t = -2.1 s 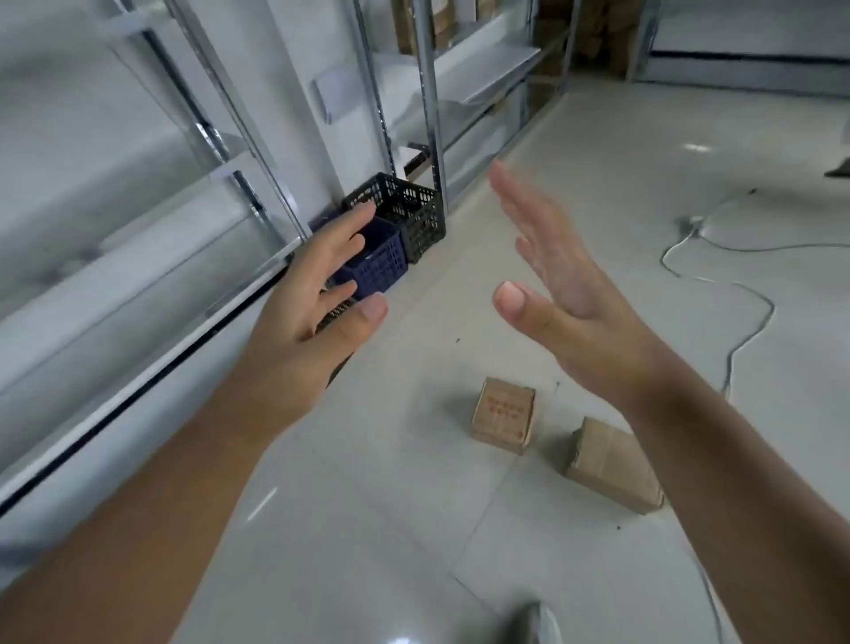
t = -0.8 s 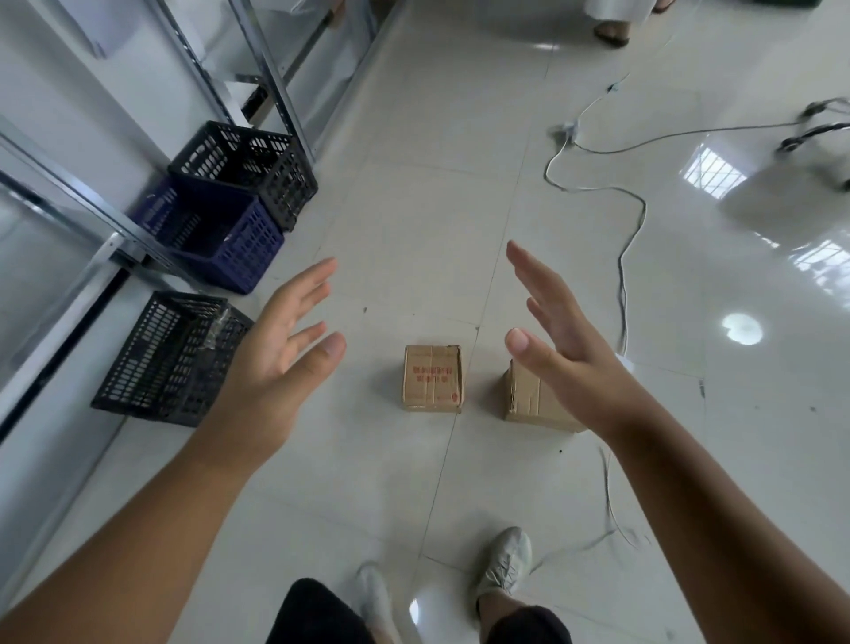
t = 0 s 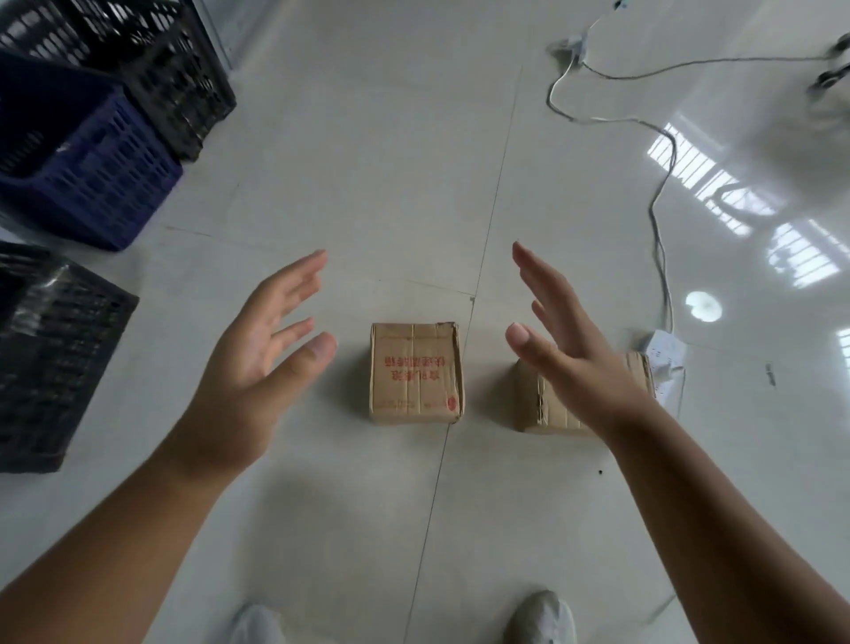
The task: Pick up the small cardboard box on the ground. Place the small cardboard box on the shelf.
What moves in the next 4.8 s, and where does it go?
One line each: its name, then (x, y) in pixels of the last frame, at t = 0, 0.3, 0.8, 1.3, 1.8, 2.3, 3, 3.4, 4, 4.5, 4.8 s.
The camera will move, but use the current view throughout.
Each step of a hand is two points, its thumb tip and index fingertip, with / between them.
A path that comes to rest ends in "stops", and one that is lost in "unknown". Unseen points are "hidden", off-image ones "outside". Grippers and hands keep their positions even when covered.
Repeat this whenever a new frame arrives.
small cardboard box with red print: (416, 372) (416, 372) (416, 372) (415, 378) (422, 365) (426, 359) (432, 380) (429, 382) (429, 379) (429, 290) (412, 144)
left hand: (331, 336)/(329, 260) (341, 379)/(339, 328) (357, 386)/(352, 350) (388, 377)/(372, 345) (395, 381)/(377, 342) (393, 374)/(390, 348) (409, 425)/(380, 365) (412, 423)/(385, 365) (412, 420)/(387, 363) (396, 359)/(346, 265) (345, 227)/(241, 58)
right hand: (510, 326)/(515, 242) (444, 369)/(458, 309) (433, 392)/(449, 344) (428, 386)/(456, 350) (446, 390)/(454, 360) (455, 374)/(465, 350) (451, 428)/(467, 365) (442, 432)/(472, 368) (444, 431)/(468, 366) (459, 357)/(495, 264) (476, 247)/(537, 81)

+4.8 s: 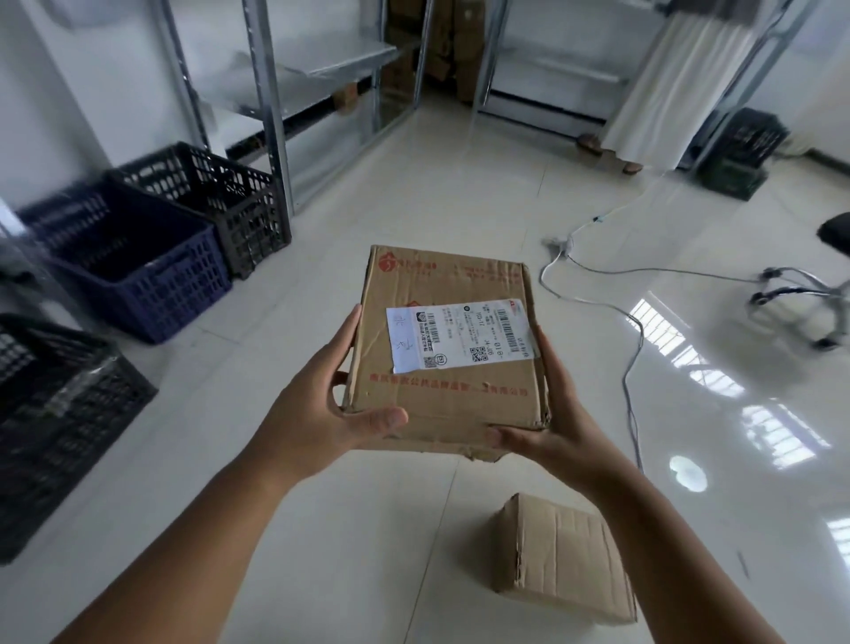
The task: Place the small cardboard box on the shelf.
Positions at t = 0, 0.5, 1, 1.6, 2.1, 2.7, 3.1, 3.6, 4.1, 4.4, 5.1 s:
small cardboard box with red print: (446, 351) (502, 4) hidden hidden hidden hidden hidden hidden hidden hidden hidden
left hand: (408, 419)/(358, 300) outside unknown
right hand: (483, 433)/(530, 326) (721, 20)/outside unknown

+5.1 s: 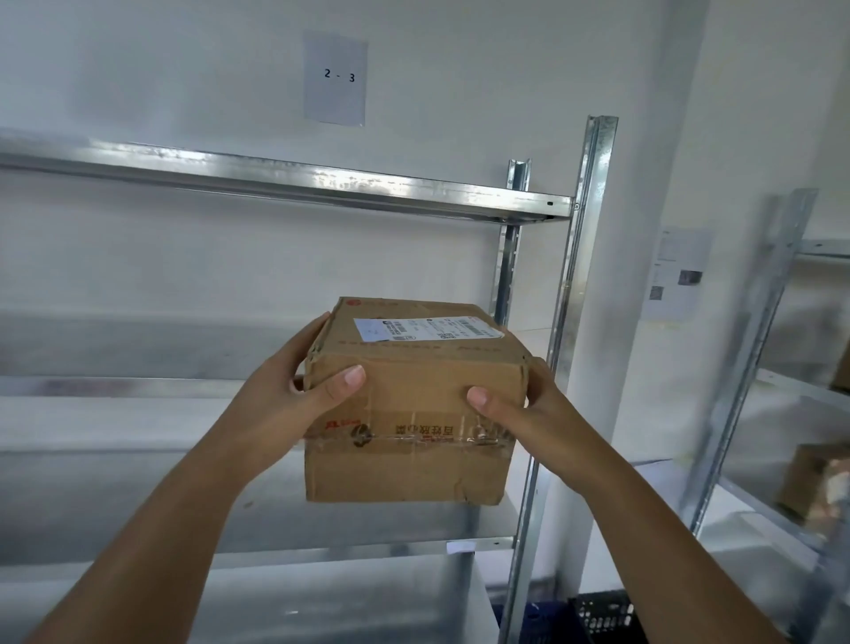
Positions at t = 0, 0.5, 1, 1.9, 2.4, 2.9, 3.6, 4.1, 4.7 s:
small cardboard box with red print: (413, 400) (474, 352) (469, 341) (443, 319) (451, 336) stops
left hand: (360, 367)/(354, 306) (457, 329)/(432, 281) (459, 318)/(442, 285) (437, 291)/(410, 274) (442, 311)/(425, 292) (441, 313)/(426, 295) (450, 283)/(427, 250) (483, 274)/(454, 223) (445, 278)/(405, 205)
right hand: (473, 390)/(496, 332) (518, 341)/(522, 295) (505, 331)/(506, 288) (467, 306)/(480, 281) (473, 328)/(485, 303) (473, 329)/(485, 304) (479, 295)/(502, 253) (531, 291)/(546, 236) (494, 295)/(512, 219)

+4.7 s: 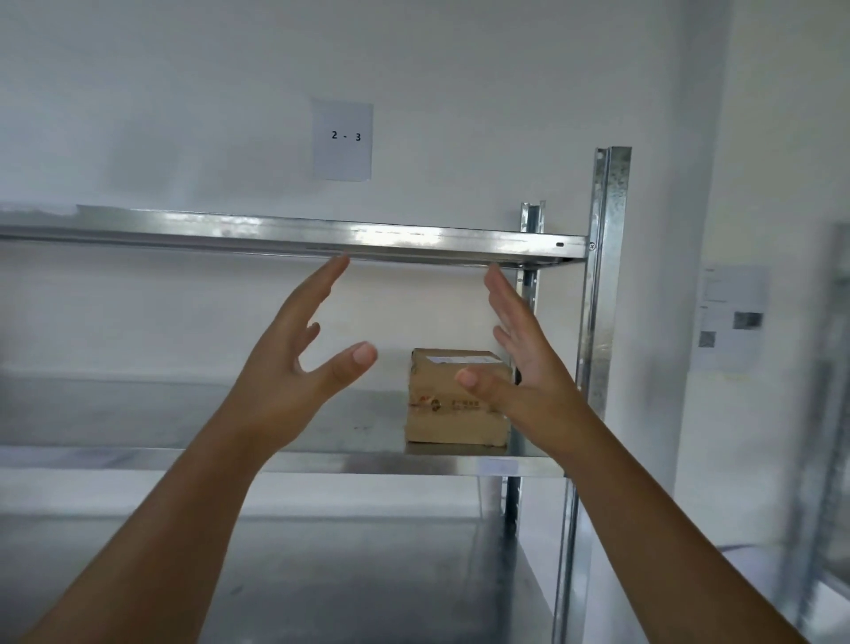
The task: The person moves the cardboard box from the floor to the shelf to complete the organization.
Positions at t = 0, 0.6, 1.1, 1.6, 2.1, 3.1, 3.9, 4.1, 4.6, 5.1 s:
left hand: (374, 346)/(347, 253) outside/(75, 103) unknown
right hand: (450, 365)/(485, 264) (9, 453)/(247, 195) unknown

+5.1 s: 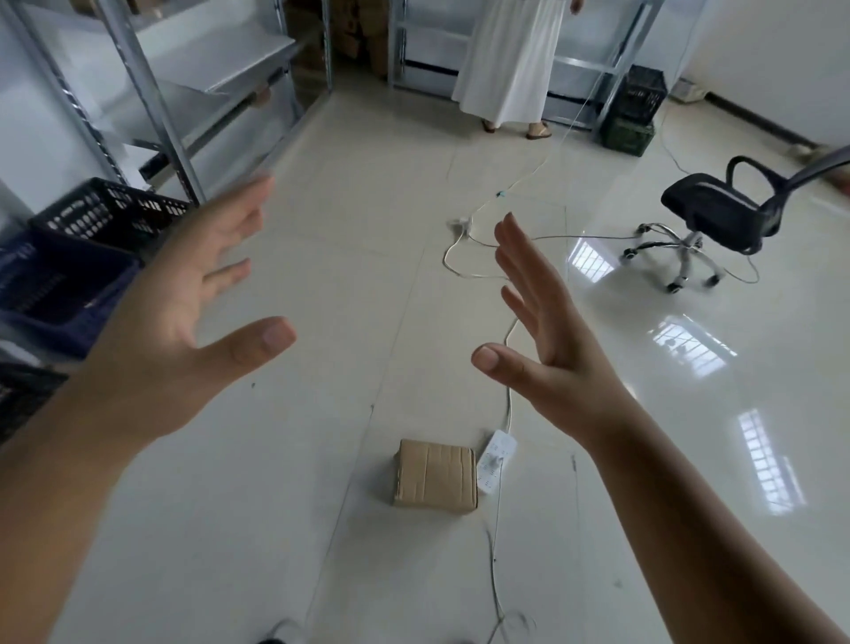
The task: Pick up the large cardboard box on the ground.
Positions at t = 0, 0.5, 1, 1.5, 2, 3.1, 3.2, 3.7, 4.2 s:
large plain cardboard box: (436, 475) (436, 475) (436, 475) (436, 475) (436, 475) (412, 493) (412, 493) (412, 494) (410, 500)
left hand: (288, 325)/(274, 192) (353, 446)/(346, 368) (386, 481)/(385, 432) (399, 477)/(398, 438) (411, 484)/(408, 448) (415, 492)/(403, 454) (413, 493)/(403, 455) (406, 473)/(400, 453) (404, 484)/(391, 464)
right hand: (471, 347)/(506, 225) (422, 458)/(448, 387) (415, 481)/(435, 435) (417, 479)/(435, 440) (430, 484)/(447, 449) (449, 496)/(471, 470) (452, 496)/(469, 474) (458, 487)/(458, 480) (458, 506)/(468, 486)

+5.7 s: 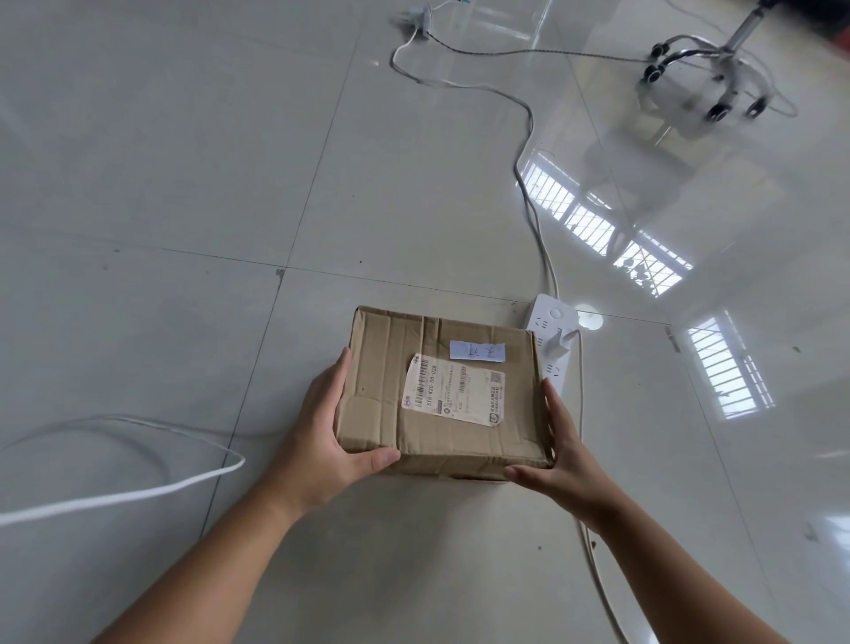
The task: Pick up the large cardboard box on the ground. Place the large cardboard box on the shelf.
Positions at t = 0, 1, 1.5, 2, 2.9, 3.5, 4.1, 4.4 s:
large plain cardboard box: (445, 392) (442, 390) (469, 336) outside hidden hidden hidden hidden
left hand: (393, 457)/(347, 351) (393, 455)/(351, 346) (417, 398)/(358, 272) outside unknown
right hand: (503, 476)/(537, 380) (497, 471)/(536, 375) (534, 414)/(578, 315) outside unknown

